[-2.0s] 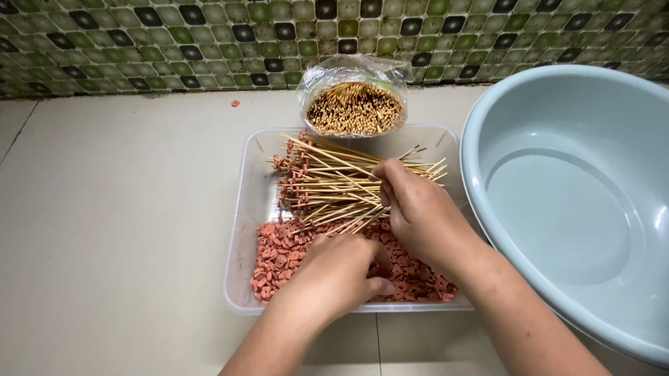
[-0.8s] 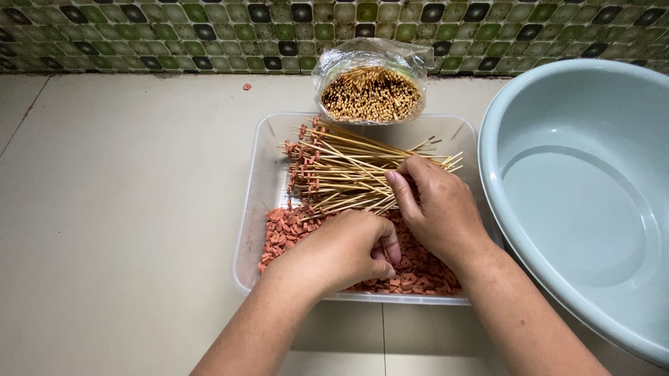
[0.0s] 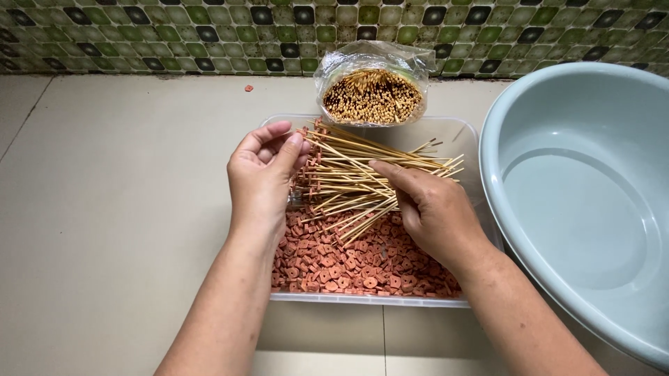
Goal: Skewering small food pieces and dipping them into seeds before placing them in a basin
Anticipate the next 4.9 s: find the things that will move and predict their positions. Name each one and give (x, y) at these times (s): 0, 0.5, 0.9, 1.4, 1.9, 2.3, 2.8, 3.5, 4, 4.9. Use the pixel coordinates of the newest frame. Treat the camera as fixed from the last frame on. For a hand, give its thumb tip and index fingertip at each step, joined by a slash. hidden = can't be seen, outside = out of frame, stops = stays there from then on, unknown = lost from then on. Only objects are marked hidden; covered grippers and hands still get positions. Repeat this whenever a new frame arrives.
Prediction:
single bamboo skewer: (370, 168) (369, 171) (372, 172) (373, 172) (374, 175) (375, 175) (375, 166) (367, 149) hidden hidden
small reddish food slice: (299, 134) (302, 138) (310, 142) (315, 143) (314, 141) (316, 142) (312, 140) (294, 117) hidden hidden
left hand: (299, 138)/(289, 127) (303, 142)/(292, 131) (310, 146)/(302, 130) (317, 147)/(310, 137) (313, 150)/(312, 133) (314, 154)/(313, 137) (306, 157)/(310, 138) (309, 160)/(294, 127) (307, 161)/(299, 131) (358, 201)/(323, 134)
right hand: (400, 185)/(373, 163) (397, 189)/(369, 163) (401, 193)/(375, 168) (399, 191)/(374, 167) (396, 187)/(390, 161) (401, 191)/(392, 182) (396, 192)/(380, 173) (397, 200)/(391, 161) (399, 201)/(384, 171) (389, 210)/(371, 163)

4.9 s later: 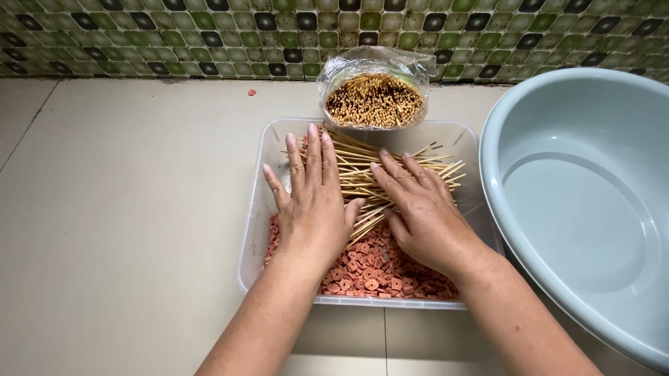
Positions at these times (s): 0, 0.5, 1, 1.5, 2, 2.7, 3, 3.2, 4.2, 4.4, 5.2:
single bamboo skewer: hidden hidden hidden hidden hidden (332, 91) (347, 161) (358, 171) (380, 181) (380, 186) (373, 194)
left hand: (359, 204)/(326, 138) (363, 181)/(346, 125) (371, 118)/(372, 110) (348, 96)/(361, 98) (352, 90)/(364, 100) (307, 75)/(311, 75) (285, 107)/(302, 113) (283, 133)/(297, 138) (382, 276)/(360, 240) (376, 264)/(351, 232) (376, 244)/(364, 224)
right hand: (390, 214)/(373, 167) (392, 205)/(380, 156) (390, 198)/(382, 157) (387, 194)/(382, 153) (388, 194)/(383, 154) (380, 196)/(395, 136) (377, 193)/(379, 146) (382, 191)/(368, 172) (394, 189)/(383, 178) (387, 192)/(384, 185) (385, 205)/(375, 198)

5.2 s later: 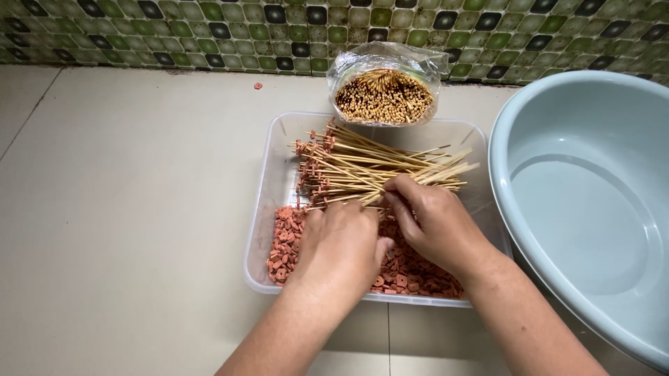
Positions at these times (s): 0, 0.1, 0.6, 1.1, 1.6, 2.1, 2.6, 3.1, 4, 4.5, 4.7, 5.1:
single bamboo skewer: (380, 189) (380, 189) (383, 184) (378, 200) (378, 205) (379, 205) (380, 203) (379, 202) (382, 196) stops
left hand: (383, 240)/(371, 220) (384, 240)/(374, 225) (384, 244)/(374, 231) (380, 244)/(365, 228) (361, 244)/(351, 228) (372, 248)/(351, 238) (367, 243)/(346, 225) (360, 252)/(351, 235) (353, 276)/(361, 260) (340, 263)/(360, 243) (339, 258)/(361, 234) (353, 235)/(364, 226)
right hand: (392, 201)/(383, 194) (390, 199)/(382, 191) (389, 193)/(381, 189) (386, 207)/(381, 205) (389, 211)/(386, 213) (389, 211)/(389, 214) (389, 210)/(386, 209) (388, 210)/(384, 208) (390, 206)/(387, 204) stops

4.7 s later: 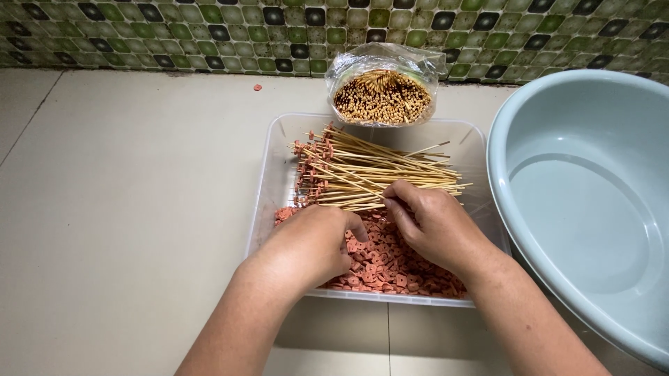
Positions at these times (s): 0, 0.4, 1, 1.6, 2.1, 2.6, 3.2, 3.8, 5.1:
single bamboo skewer: (380, 195) (380, 195) (378, 173) (372, 183) (373, 182) (374, 180) hidden hidden hidden
small reddish food slice: hidden (353, 234) (317, 141) (311, 152) (325, 151) (325, 148) hidden hidden hidden
left hand: (339, 257)/(361, 233) (352, 234)/(363, 226) (316, 148)/(312, 139) (307, 153)/(299, 137) (320, 153)/(322, 143) (322, 153)/(322, 140) (309, 153)/(308, 132) (285, 150)/(280, 120) (263, 142)/(236, 119)
right hand: (391, 205)/(386, 202) (390, 205)/(384, 202) (402, 190)/(377, 166) (396, 199)/(369, 176) (398, 199)/(372, 176) (396, 198)/(373, 177) (385, 176)/(386, 176) (376, 190)/(375, 161) (381, 174)/(387, 161)

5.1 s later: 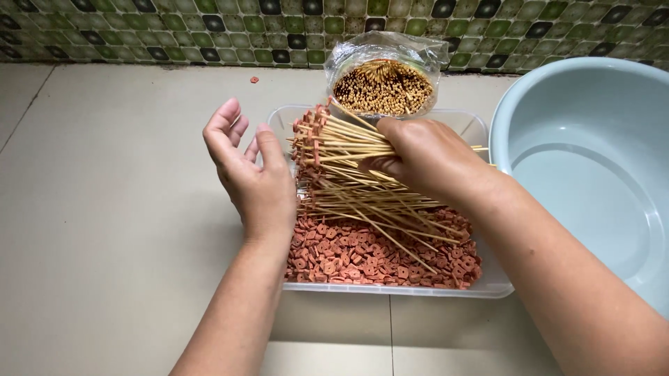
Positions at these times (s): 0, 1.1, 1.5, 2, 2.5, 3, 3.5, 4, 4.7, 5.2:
bundle of skewers tipped with red slices: (378, 146) (381, 120) (389, 156) (456, 173) (469, 171) (458, 167) (457, 174) (456, 175) (556, 146) (665, 162)
left hand: (263, 133)/(235, 109) (235, 109)/(272, 81) (282, 77)/(361, 82) (352, 99)/(380, 97) (374, 125)/(370, 149) (377, 129)/(368, 151) (340, 109)/(369, 118) (341, 107)/(381, 124) (494, 93)/(507, 115) (624, 193)/(607, 167)
right hand: (383, 165)/(388, 152) (363, 145)/(377, 171) (358, 189)/(406, 191) (417, 182)/(433, 178) (420, 183)/(424, 179) (415, 172)/(420, 180) (430, 178)/(436, 185) (420, 178)/(423, 187) (528, 160)/(530, 155) (618, 176)/(630, 171)

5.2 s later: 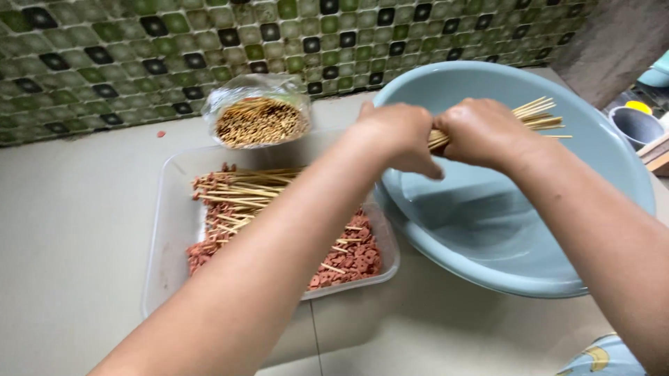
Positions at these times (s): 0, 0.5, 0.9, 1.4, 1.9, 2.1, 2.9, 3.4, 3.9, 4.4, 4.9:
bundle of skewers tipped with red slices: (460, 131) (456, 149) (454, 161) (443, 176) stops
bundle of skewers tipped with red slices: (263, 196) (263, 196) (263, 196) (263, 196) (263, 196) (239, 209) (254, 203) (256, 200) (247, 200) (222, 201) (248, 193)
left hand: (436, 164)/(428, 144) (411, 149)/(409, 149) (410, 164)/(410, 151) (435, 141)/(427, 120) (273, 255)/(253, 188) (258, 273)/(237, 209) (238, 243)/(238, 215) (231, 224)/(234, 202) (228, 206)/(233, 198) outside/(105, 146) (99, 152)/(169, 158)
right hand: (442, 148)/(450, 142) (482, 163)/(481, 155) (480, 171)/(476, 154) (459, 167)/(461, 131) (266, 198)/(267, 178) (257, 292)/(258, 210) (284, 220)/(281, 210) (286, 213)/(281, 198) (272, 195)/(275, 197) (247, 209)/(257, 211) (251, 198)/(269, 192)

